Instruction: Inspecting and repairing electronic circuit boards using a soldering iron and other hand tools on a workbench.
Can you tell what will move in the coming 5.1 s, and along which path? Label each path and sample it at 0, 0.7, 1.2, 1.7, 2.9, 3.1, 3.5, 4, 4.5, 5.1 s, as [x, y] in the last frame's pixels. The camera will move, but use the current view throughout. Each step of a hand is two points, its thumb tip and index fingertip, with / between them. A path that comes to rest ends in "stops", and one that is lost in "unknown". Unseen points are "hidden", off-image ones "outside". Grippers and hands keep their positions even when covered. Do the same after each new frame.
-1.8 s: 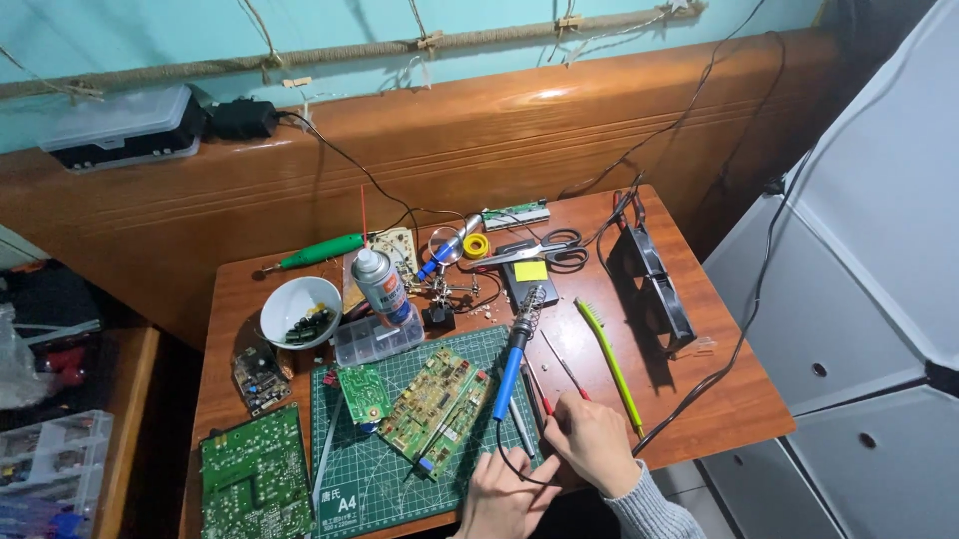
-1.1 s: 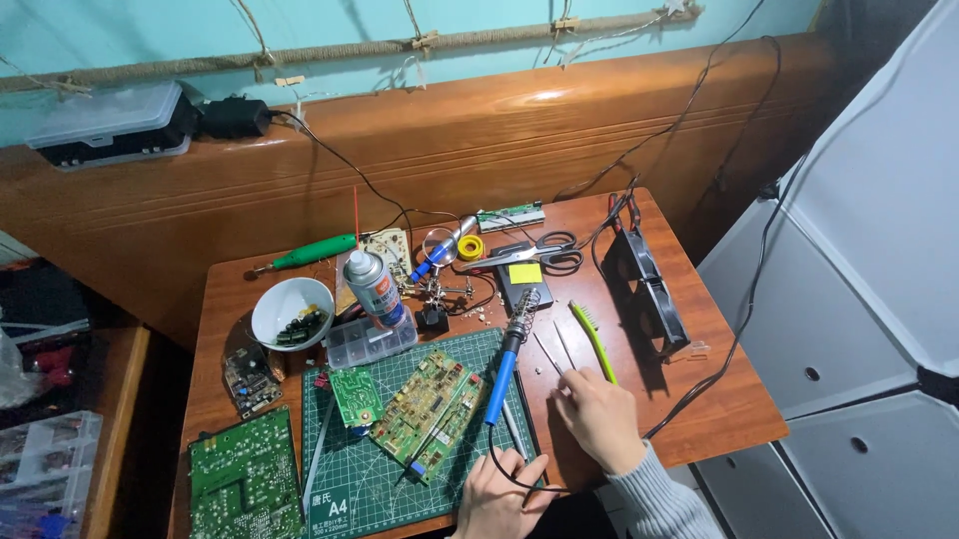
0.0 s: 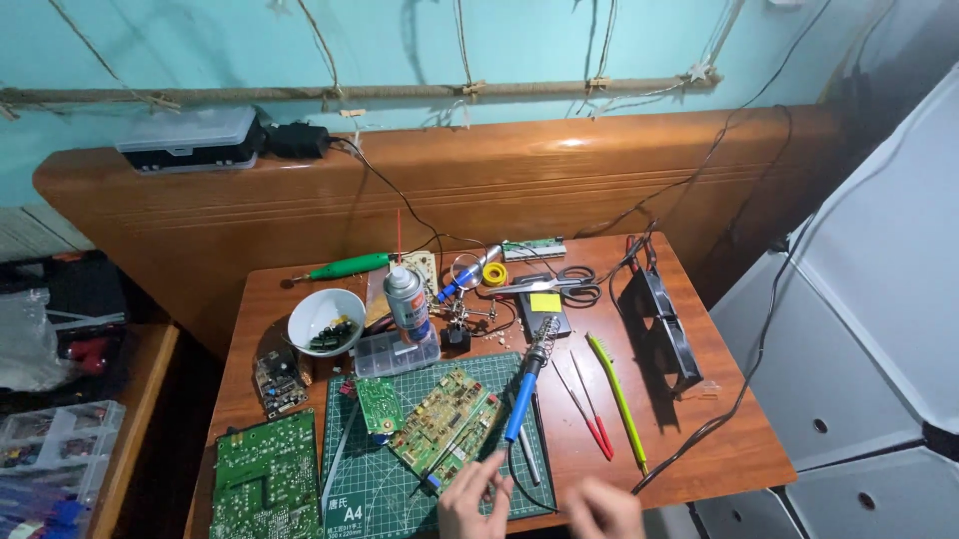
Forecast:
blue-handled soldering iron: [523, 397] [569, 395] [614, 388] [603, 393] stops
black curved tweezers: [442, 458] [442, 458] [442, 458] [442, 458] hidden hidden hidden [456, 448] [400, 462] [394, 470]
silver craft knife: [527, 454] [527, 454] [527, 454] [503, 429] [504, 398] [509, 392] [514, 392] [508, 395] [493, 419] [493, 419]
left hand: [507, 478]/[510, 452] [600, 483]/[592, 454] [588, 520]/[567, 472] [461, 492]/[455, 475] [457, 474]/[443, 446] [454, 476]/[443, 445] [460, 481]/[453, 450] [460, 453]/[455, 452] [401, 472]/[397, 462] [398, 474]/[395, 466]
right hand: [557, 493]/[568, 523] [579, 484]/[561, 472] [678, 447]/[667, 459] [528, 473]/[535, 479] [530, 429]/[531, 413] [533, 428]/[531, 415] [535, 431]/[529, 416] [533, 433]/[530, 417] [514, 440]/[512, 422] [477, 462]/[470, 425]

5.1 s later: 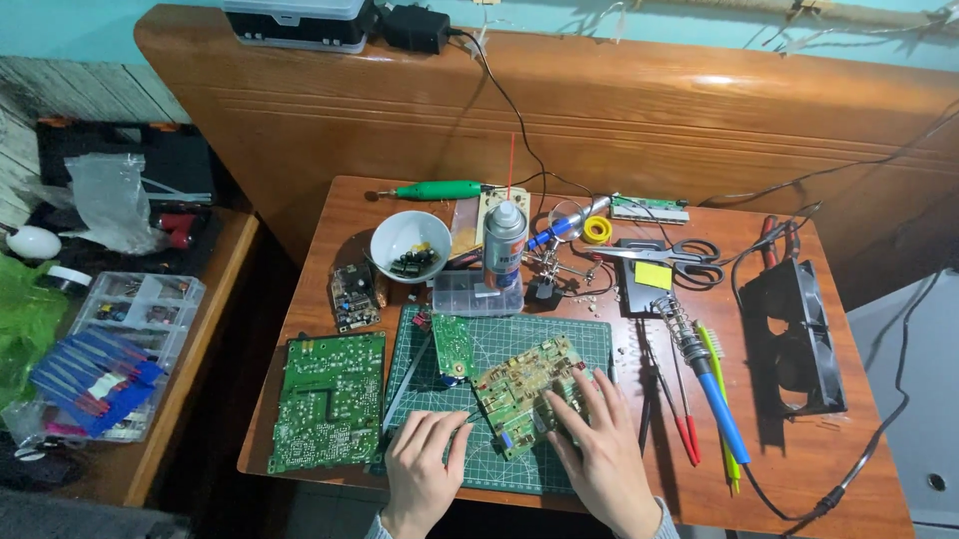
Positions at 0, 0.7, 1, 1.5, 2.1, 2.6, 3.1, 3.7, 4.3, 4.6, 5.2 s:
tan and green circuit board: [530, 394] [531, 357] stops
small green circuit board: [454, 346] [454, 346] [454, 346] [452, 353] [472, 379] [511, 393] [515, 403] [545, 406] [535, 423] [525, 431] [340, 379]
black curved tweezers: [466, 421] [495, 460] [551, 454] [548, 450] [557, 450] [590, 448] [579, 442] [598, 434] [593, 455] [589, 451] [567, 447]
left hand: [467, 424]/[465, 416] [492, 463]/[494, 456] [532, 461]/[527, 450] [443, 355]/[426, 323] [455, 397]/[425, 357] [494, 409]/[457, 354] [511, 422]/[481, 372] [532, 421]/[519, 378] [501, 424]/[501, 400] [498, 446]/[500, 428] [328, 406]/[309, 402]
right hand: [550, 433]/[551, 392] [587, 496]/[573, 459] [567, 448]/[545, 452] [547, 450]/[535, 448] [548, 443]/[551, 441] [572, 438]/[565, 433] [549, 438]/[551, 428] [588, 435]/[583, 418] [572, 444]/[570, 435] [571, 440]/[573, 425] [559, 436]/[547, 429]

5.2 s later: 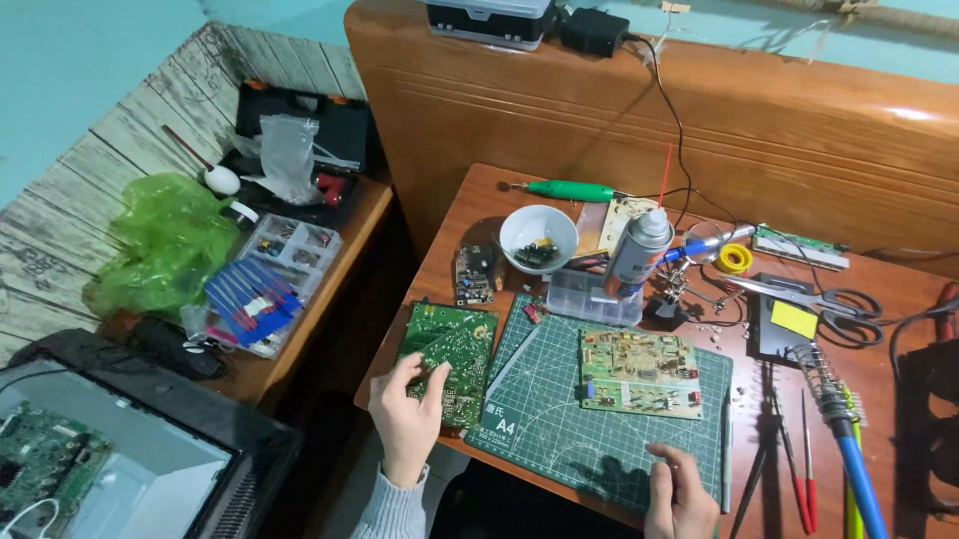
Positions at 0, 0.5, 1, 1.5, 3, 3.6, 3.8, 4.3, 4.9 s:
blue-handled soldering iron: [848, 457] [848, 457] [848, 457] [848, 457] [848, 457] [848, 457] [848, 457] [848, 457] [864, 489]
black curved tweezers: [670, 472] [652, 452] [651, 459] [646, 458] [543, 390] [549, 366] stops
silver straight tweezers: [512, 359] [512, 359] [526, 342] [540, 357] [573, 355] stops
left hand: [446, 368]/[430, 360] [451, 352]/[418, 323] [517, 377]/[530, 355] [540, 385]/[565, 365] [547, 396]/[547, 372] [581, 390]/[571, 363] [614, 405]/[606, 371] [633, 409]/[629, 406] [630, 418]/[632, 412]
right hand: [661, 458]/[646, 448] [660, 460]/[641, 454] [649, 462]/[640, 451] [641, 465]/[640, 447] [615, 470]/[626, 459] [626, 469]/[630, 464] [631, 467]/[630, 469] [790, 477]/[780, 445] [884, 495]/[876, 453]

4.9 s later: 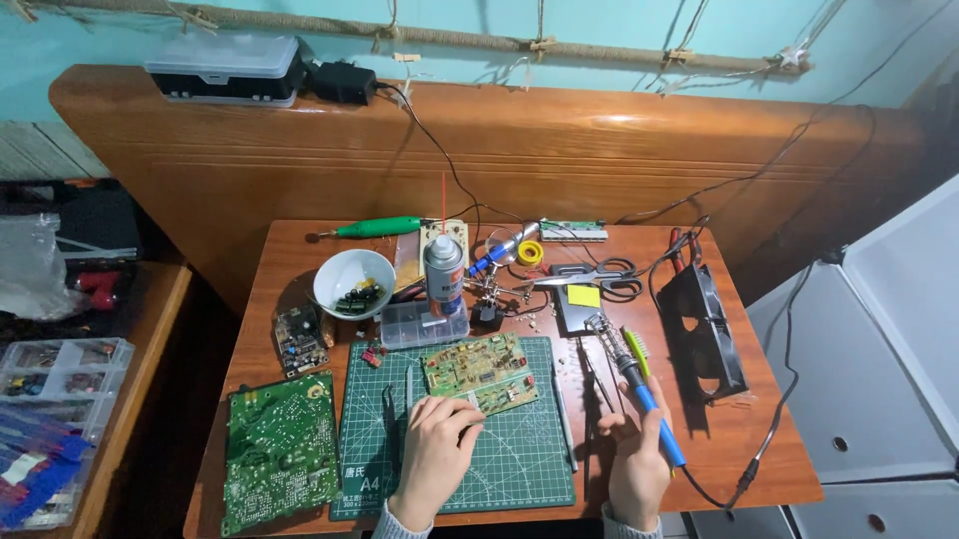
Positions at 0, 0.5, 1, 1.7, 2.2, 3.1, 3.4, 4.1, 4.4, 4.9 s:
blue-handled soldering iron: [650, 409] [675, 463] [629, 469] [579, 423] [579, 428] [566, 430] [568, 434] [564, 434] [572, 431] [562, 431]
left hand: [482, 425]/[482, 418] [484, 425]/[485, 407] [468, 423]/[459, 397] [464, 422]/[464, 411] stops
right hand: [659, 408]/[651, 377] [677, 457]/[669, 437] [630, 466]/[626, 448] [560, 421]/[563, 401] [565, 421]/[566, 410] [547, 418]/[546, 408] [551, 421]/[549, 411] [563, 427]/[550, 425] [572, 418]/[556, 405] [546, 419]/[548, 409]

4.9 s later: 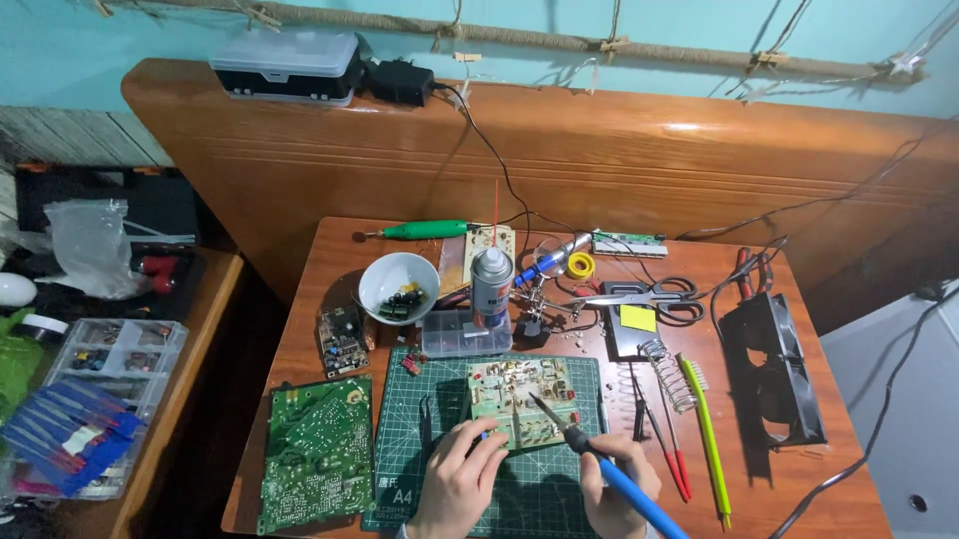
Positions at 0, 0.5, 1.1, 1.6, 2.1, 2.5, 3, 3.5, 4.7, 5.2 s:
blue-handled soldering iron: [607, 469] [588, 487] [579, 486] [578, 485] [580, 481] [586, 478] [589, 475] [597, 468] [578, 481] [585, 481]
right hand: [590, 454]/[594, 443] [570, 469]/[573, 463] [558, 471]/[568, 460] [558, 468]/[565, 460] [560, 463]/[567, 455] [566, 460]/[572, 453] [566, 454]/[571, 448] [577, 448]/[582, 443] [557, 462]/[563, 452] [566, 460]/[570, 452]

